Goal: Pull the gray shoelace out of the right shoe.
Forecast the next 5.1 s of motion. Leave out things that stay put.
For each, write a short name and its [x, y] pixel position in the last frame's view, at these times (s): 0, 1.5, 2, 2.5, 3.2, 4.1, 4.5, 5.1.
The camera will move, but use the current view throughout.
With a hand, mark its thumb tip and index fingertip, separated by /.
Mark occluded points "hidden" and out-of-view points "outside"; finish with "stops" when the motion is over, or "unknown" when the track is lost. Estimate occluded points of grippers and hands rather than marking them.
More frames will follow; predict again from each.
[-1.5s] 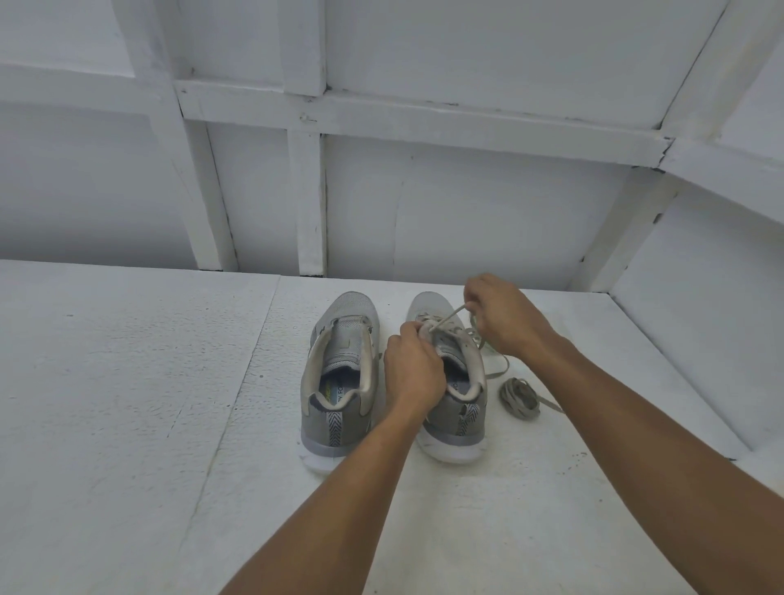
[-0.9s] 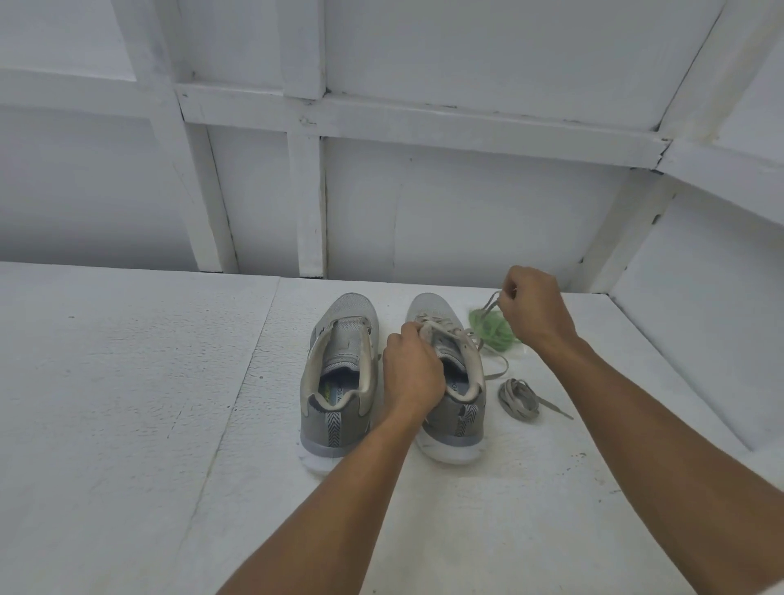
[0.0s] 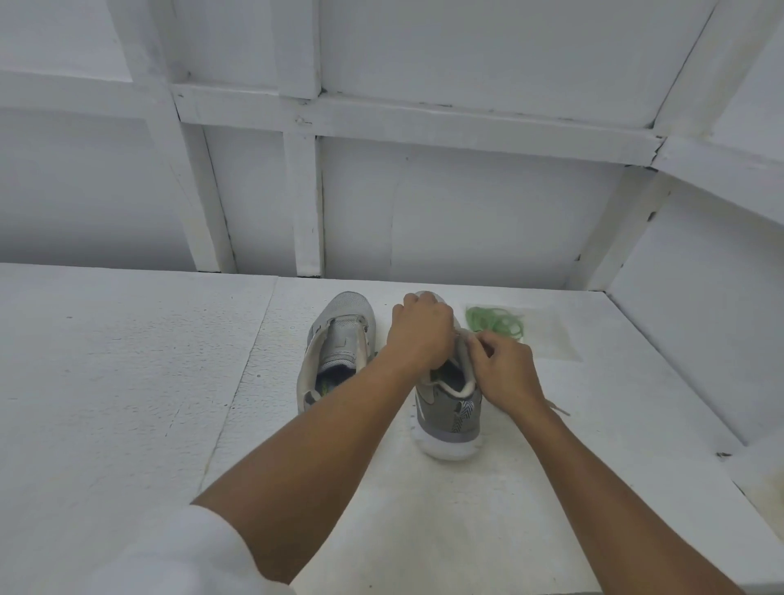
gray shoelace: [459, 331] [468, 333] [431, 313] [431, 321] [443, 326] [443, 313] [436, 318] [434, 319]
left hand: [445, 323]/[446, 315] [452, 327]/[461, 331] [402, 269]/[405, 268] [391, 309]/[395, 312] [430, 321]/[424, 320] [411, 325]/[415, 324] stops
right hand: [469, 329]/[469, 355] [475, 333]/[473, 362] [476, 335]/[475, 364] [475, 334]/[475, 364] [459, 327]/[465, 339] [461, 300]/[461, 297] [447, 303]/[449, 308] [449, 302]/[453, 309]

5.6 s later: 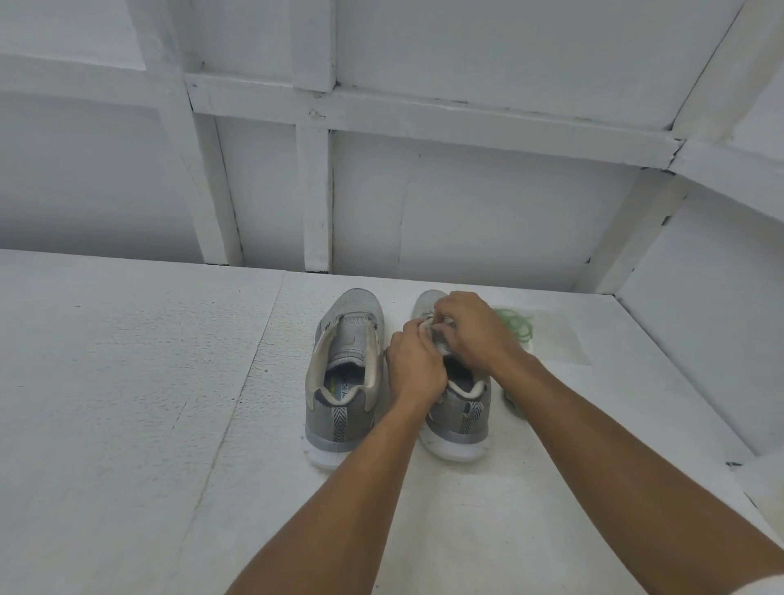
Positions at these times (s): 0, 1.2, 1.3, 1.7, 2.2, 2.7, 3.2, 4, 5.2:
gray shoelace: [435, 321] [492, 325] [483, 339] [473, 326] [455, 328] [471, 328] [475, 327] [424, 311] [429, 320]
left hand: [420, 323]/[425, 324] [422, 323]/[427, 326] [427, 322]/[427, 319] [448, 326]/[454, 326] [426, 297]/[416, 293] [448, 317]/[441, 309] [466, 311]/[460, 293] [398, 231]/[400, 225] [416, 322]/[422, 329]
right hand: [437, 321]/[438, 324] [524, 285]/[519, 289] [506, 312]/[501, 313] [465, 322]/[471, 339] [487, 328]/[488, 353] [486, 328]/[482, 351] [487, 329]/[482, 353] [489, 329]/[483, 353] [438, 321]/[435, 322]

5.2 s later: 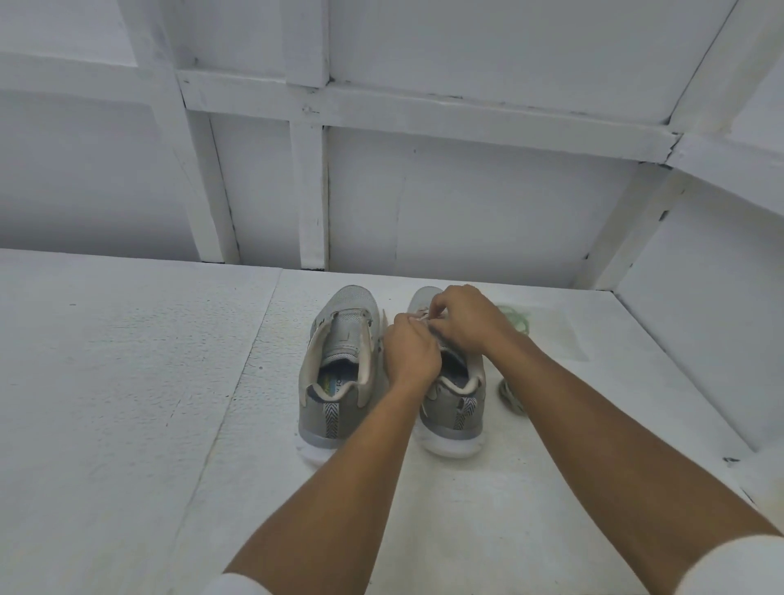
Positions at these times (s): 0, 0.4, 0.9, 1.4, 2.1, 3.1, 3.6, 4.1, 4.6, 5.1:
gray shoelace: [424, 317] [454, 311] [455, 306] [450, 308] [451, 308] [451, 322] [461, 326] [462, 329] [437, 306] [462, 325]
left hand: [410, 318]/[417, 326] [406, 319]/[415, 323] [406, 318]/[416, 321] [405, 319]/[416, 321] [406, 319]/[417, 322] [435, 305]/[440, 312] [442, 312]/[436, 312] [454, 314]/[447, 300] [403, 251]/[398, 245] [451, 319]/[449, 321]
right hand: [433, 318]/[430, 318] [475, 300]/[472, 293] [498, 277]/[496, 279] [477, 280]/[478, 284] [476, 294]/[470, 298] [453, 322]/[465, 333] [478, 329]/[470, 336] stops

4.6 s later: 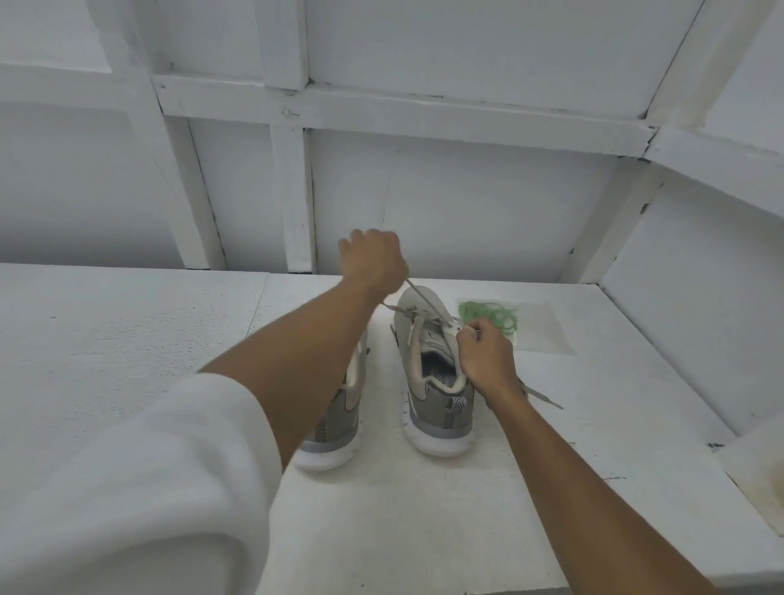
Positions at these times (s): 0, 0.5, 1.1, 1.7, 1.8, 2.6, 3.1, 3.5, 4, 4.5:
gray shoelace: [424, 305] [450, 323] [453, 323] [426, 295] [421, 289] [432, 319] [441, 318] [425, 318] [432, 308] [432, 308]
left hand: [388, 252]/[383, 246] [439, 318]/[437, 320] [439, 319]/[435, 318] [395, 248]/[393, 238] [381, 231]/[374, 219] [397, 347]/[388, 351] [424, 313]/[418, 317] [407, 316]/[402, 315] [394, 321]/[393, 318] [393, 318]/[392, 320]
right hand: [467, 329]/[459, 333] [468, 329]/[460, 331] [467, 331]/[460, 335] [469, 329]/[462, 332] [468, 330]/[461, 331] [466, 327]/[459, 329] [445, 308]/[438, 311] [426, 321]/[421, 322] [451, 293]/[450, 290] [453, 286]/[452, 282]

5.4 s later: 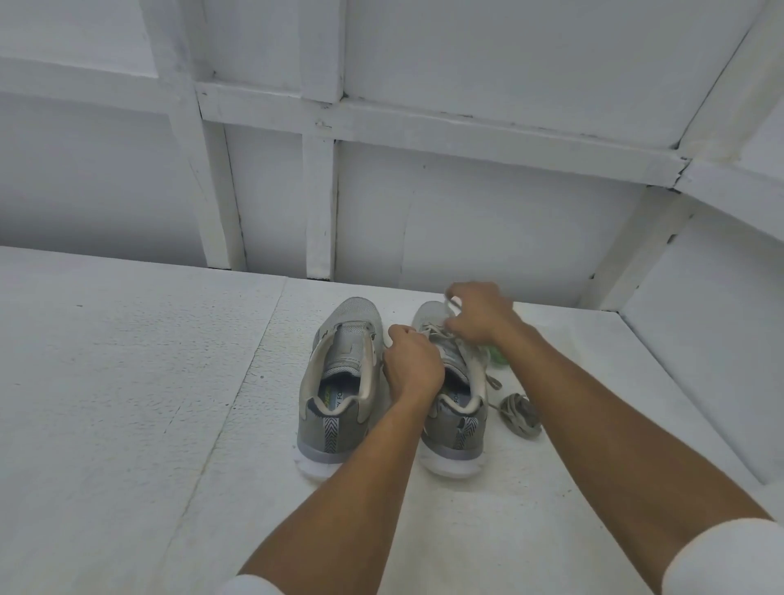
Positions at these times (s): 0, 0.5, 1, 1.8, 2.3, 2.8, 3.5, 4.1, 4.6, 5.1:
gray shoelace: [441, 326] [455, 318] [451, 322] [459, 334] [457, 332] [466, 330] [462, 330] [431, 319] [442, 320] [468, 326]
left hand: [408, 333]/[407, 335] [405, 332]/[408, 334] [405, 331]/[408, 334] [406, 330]/[407, 334] [440, 319]/[445, 325] [451, 331]/[447, 325] [448, 317]/[445, 314] [396, 270]/[389, 262] [428, 285]/[420, 278] [452, 334]/[446, 326]
right hand: [448, 320]/[448, 294] [499, 292]/[493, 285] [485, 298]/[482, 297] [468, 337]/[465, 338] [454, 333]/[473, 353] [476, 349]/[473, 354] stops

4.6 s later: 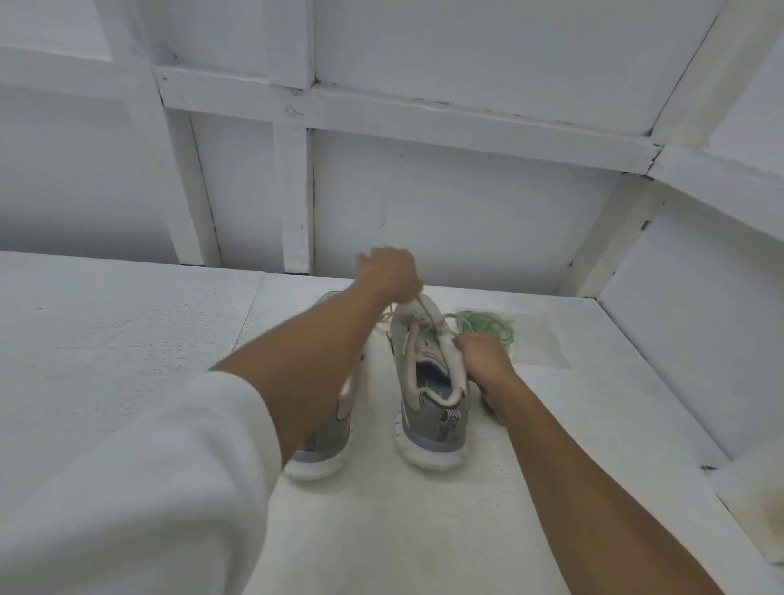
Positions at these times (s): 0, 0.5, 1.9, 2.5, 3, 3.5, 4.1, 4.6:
gray shoelace: [423, 312] [449, 317] [425, 317] [411, 320] [412, 319] [411, 320] [419, 317] [411, 322]
left hand: [408, 277]/[399, 270] [433, 326]/[427, 318] [420, 318]/[404, 326] [400, 324]/[399, 333] stops
right hand: [458, 341]/[454, 349] [458, 341]/[453, 349] [438, 311]/[424, 315] [421, 317]/[421, 319] [419, 312]/[421, 313] [417, 316]/[416, 315] [431, 304]/[432, 301] [416, 316]/[417, 316]

